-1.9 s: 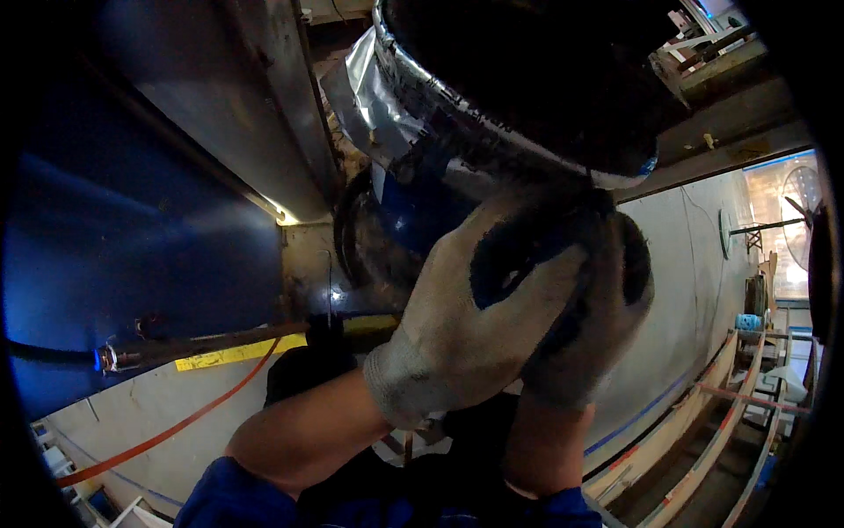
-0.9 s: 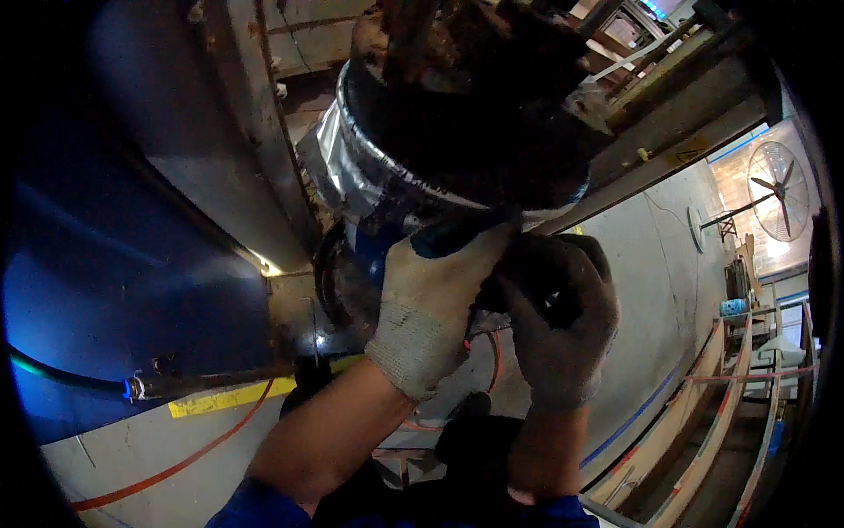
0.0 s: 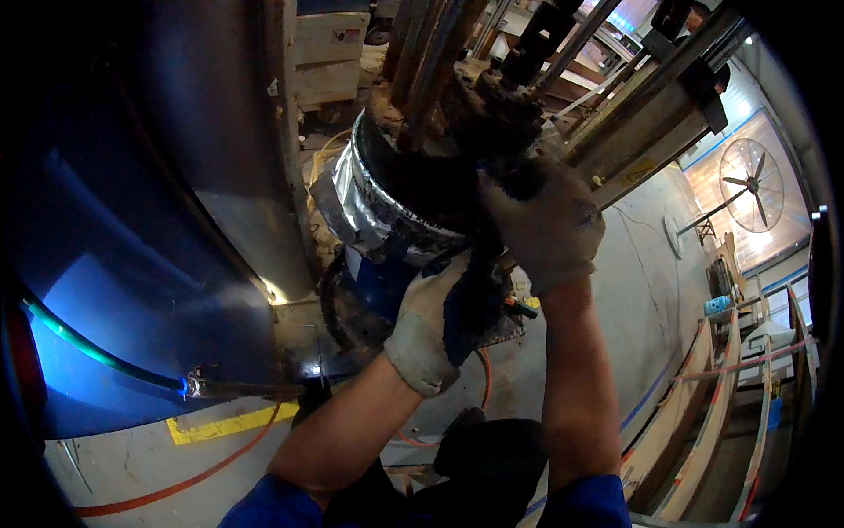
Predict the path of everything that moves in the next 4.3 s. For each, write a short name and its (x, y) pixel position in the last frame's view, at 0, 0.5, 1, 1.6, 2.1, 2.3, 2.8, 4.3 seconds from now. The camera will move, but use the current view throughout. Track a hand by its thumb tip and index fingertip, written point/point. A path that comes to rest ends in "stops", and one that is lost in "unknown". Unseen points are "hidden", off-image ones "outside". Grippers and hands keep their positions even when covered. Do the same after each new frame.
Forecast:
left hand: (468, 251)/(490, 249) (493, 279)/(500, 250) (496, 290)/(500, 250) (497, 261)/(499, 247) (504, 260)/(504, 251) (505, 257)/(509, 253) (499, 279)/(503, 247) (507, 307)/(499, 269)
right hand: (484, 176)/(518, 161) (523, 275)/(519, 268) (494, 272)/(491, 262) (504, 273)/(501, 265) (512, 275)/(504, 264) (494, 282)/(507, 257) (496, 282)/(510, 252) (508, 306)/(523, 284)

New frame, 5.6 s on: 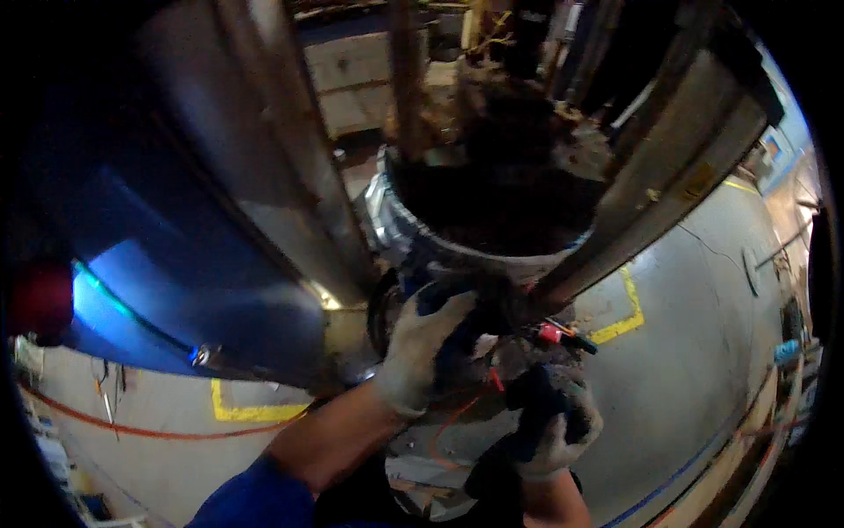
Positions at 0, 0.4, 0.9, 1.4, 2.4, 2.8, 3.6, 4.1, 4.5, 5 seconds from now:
thin dark metal pick tool: hidden (534, 349) (492, 393) (493, 392) (558, 288) (534, 266) (533, 256) (531, 256) (533, 256) (525, 253)
left hand: (481, 304)/(491, 286) (482, 305)/(494, 291) (362, 344)/(363, 336) (355, 345)/(350, 341) (386, 372)/(391, 342) (466, 363)/(471, 330) (469, 372)/(475, 340) (469, 375)/(479, 341) (467, 376)/(475, 345) (457, 373)/(464, 342)
right hand: (545, 408)/(543, 381) (575, 398)/(545, 393) (530, 429)/(529, 412) (527, 423)/(520, 414) (569, 372)/(577, 342) (557, 321)/(557, 295) (548, 303)/(551, 277) (542, 296)/(546, 272) (543, 295)/(545, 272) (527, 295)/(531, 267)

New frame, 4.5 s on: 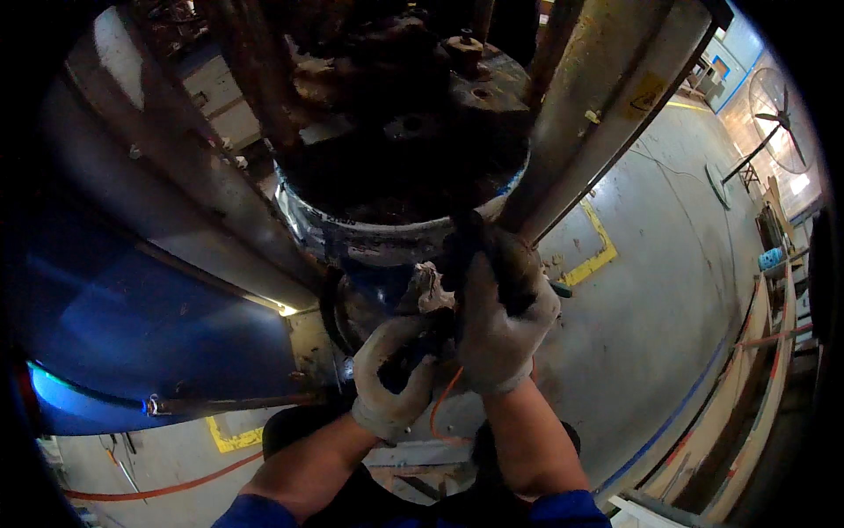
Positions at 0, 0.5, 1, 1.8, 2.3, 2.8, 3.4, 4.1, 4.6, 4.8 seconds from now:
thin dark metal pick tool: (458, 211) (444, 210) (450, 204) (443, 211) (444, 209) (443, 211) (440, 204) (448, 215) (453, 222) (454, 224)
left hand: (424, 359)/(424, 323) (412, 357)/(412, 323) (391, 279)/(384, 240) (419, 298)/(393, 242) (437, 306)/(422, 241) (431, 310)/(406, 252) (420, 289)/(411, 243) (432, 280)/(430, 237) (444, 279)/(441, 233) (439, 282)/(434, 240)
right hand: (480, 254)/(477, 227) (458, 258)/(457, 225) (456, 266)/(461, 221) (447, 260)/(453, 229) (451, 250)/(456, 224) (446, 257)/(453, 229) (452, 252)/(440, 232) (463, 270)/(455, 208) (472, 249)/(461, 233) (467, 252)/(465, 234)

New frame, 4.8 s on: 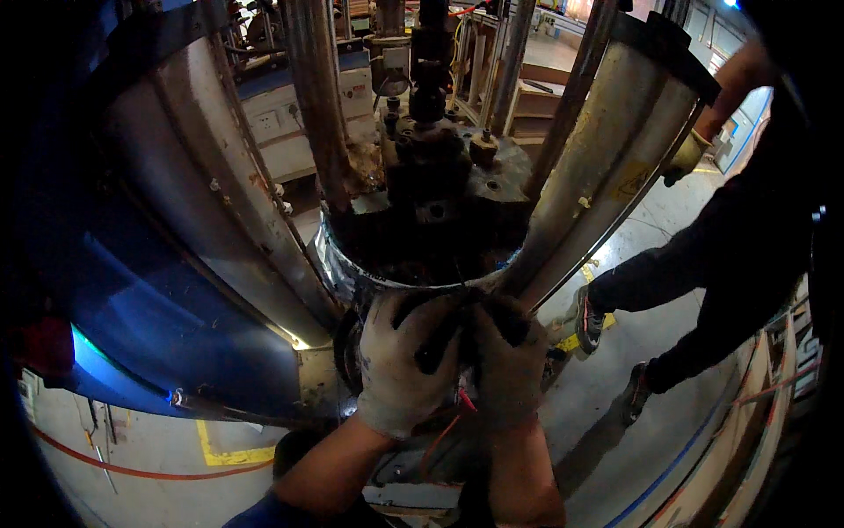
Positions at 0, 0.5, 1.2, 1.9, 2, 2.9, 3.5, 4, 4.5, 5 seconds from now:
left hand: (448, 332)/(447, 299) (446, 340)/(445, 294) (450, 312)/(466, 280) (454, 303)/(470, 275) (453, 302)/(470, 275) (445, 293)/(460, 267) (448, 290)/(462, 261) (449, 289)/(462, 259) (448, 290)/(464, 262) (439, 289)/(457, 260)
right hand: (472, 311)/(472, 296) (463, 327)/(473, 299) (461, 322)/(469, 303) (468, 317)/(474, 302) (466, 316)/(472, 302) (470, 310)/(479, 294) (457, 316)/(468, 294) (470, 309)/(473, 300) (465, 320)/(475, 291) (454, 329)/(468, 297)

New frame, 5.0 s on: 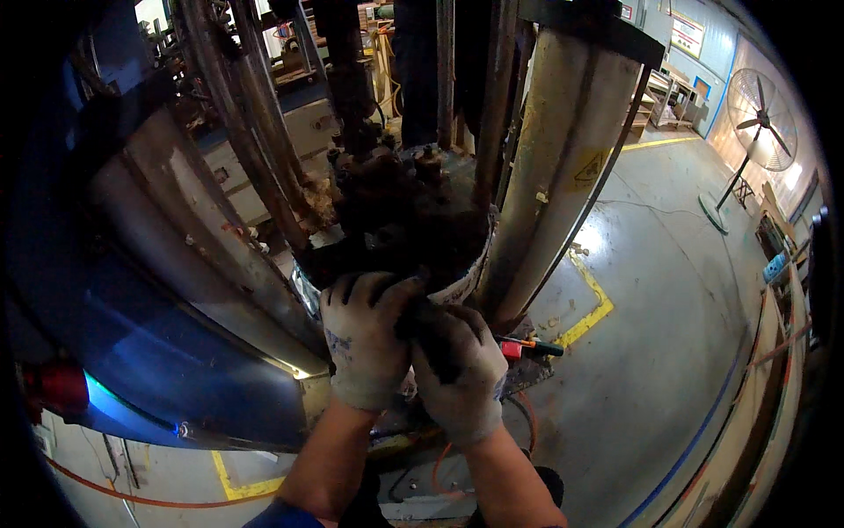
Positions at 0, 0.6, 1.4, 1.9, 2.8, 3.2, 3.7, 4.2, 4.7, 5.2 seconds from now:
left hand: (406, 307)/(417, 277) (416, 316)/(422, 288) (396, 345)/(386, 325) (376, 392)/(361, 377) (410, 355)/(409, 332) (422, 340)/(424, 309) (417, 320)/(421, 291) (403, 325)/(404, 294) (419, 355)/(398, 319) (432, 332)/(415, 296)
right hand: (423, 343)/(428, 311) (430, 337)/(442, 310) (429, 312)/(482, 266) (395, 256)/(432, 240) (410, 374)/(422, 355) (421, 351)/(431, 334) (427, 320)/(427, 307) (416, 327)/(429, 307) (426, 317)/(431, 304) (433, 308)/(438, 298)

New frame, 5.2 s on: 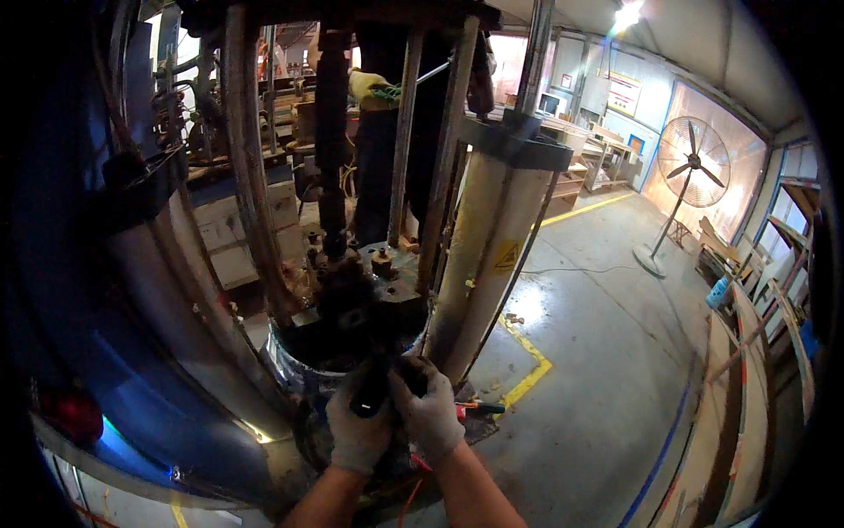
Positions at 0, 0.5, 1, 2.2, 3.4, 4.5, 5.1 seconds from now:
thin dark metal pick tool: (385, 360) (392, 360) (389, 368) (392, 366) hidden hidden (378, 406)
left hand: (387, 391)/(370, 364) (380, 393)/(379, 357) (374, 387)/(378, 354) (376, 389)/(382, 351) (355, 414)/(355, 392) (341, 437)/(330, 408) (348, 429)/(350, 396)
right hand: (387, 371)/(389, 364) (393, 377)/(397, 369) (399, 377)/(399, 367) (397, 384)/(398, 370) (394, 367)/(414, 342) (378, 317)/(401, 309) (383, 422)/(394, 406)

